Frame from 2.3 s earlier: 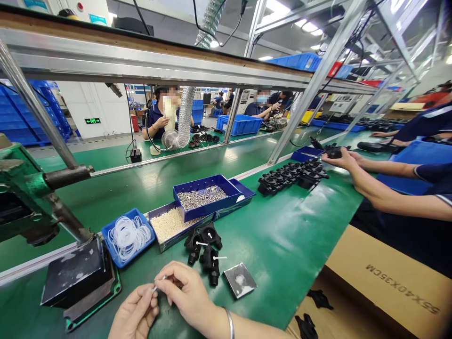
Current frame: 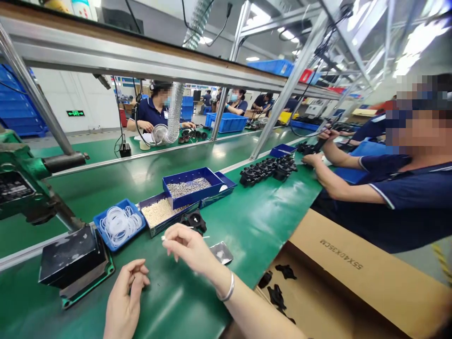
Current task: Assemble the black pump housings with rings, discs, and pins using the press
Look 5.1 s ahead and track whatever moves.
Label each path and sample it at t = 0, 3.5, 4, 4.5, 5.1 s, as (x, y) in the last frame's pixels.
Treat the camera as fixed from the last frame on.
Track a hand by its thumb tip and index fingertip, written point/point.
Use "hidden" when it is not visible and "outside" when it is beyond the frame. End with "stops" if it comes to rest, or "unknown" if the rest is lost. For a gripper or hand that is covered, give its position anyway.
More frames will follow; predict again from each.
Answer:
black pump housing with white shaft: hidden hidden (132, 283) (135, 287) (142, 272)
small metal pin with white tip: (164, 238) (154, 239) (144, 274) (146, 270) (152, 251)
right hand: (165, 243)/(167, 247) (157, 242)/(153, 244) (147, 273)/(149, 278) (148, 271)/(150, 277) (154, 253)/(155, 258)

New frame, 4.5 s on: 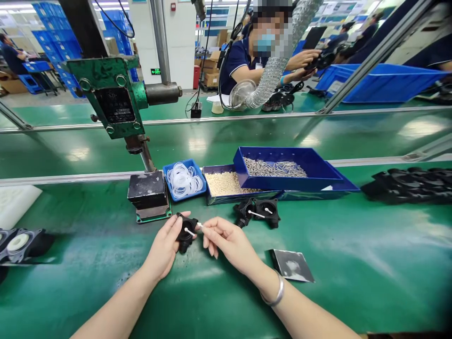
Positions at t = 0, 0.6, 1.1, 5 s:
black pump housing with white shaft: (186, 233) (193, 225) (194, 222) (202, 208)
small metal pin with white tip: (200, 226) (208, 212) (227, 188) hidden
right hand: (203, 228)/(202, 233) (212, 215)/(209, 220) (227, 193)/(224, 195) (217, 196)/(187, 204)

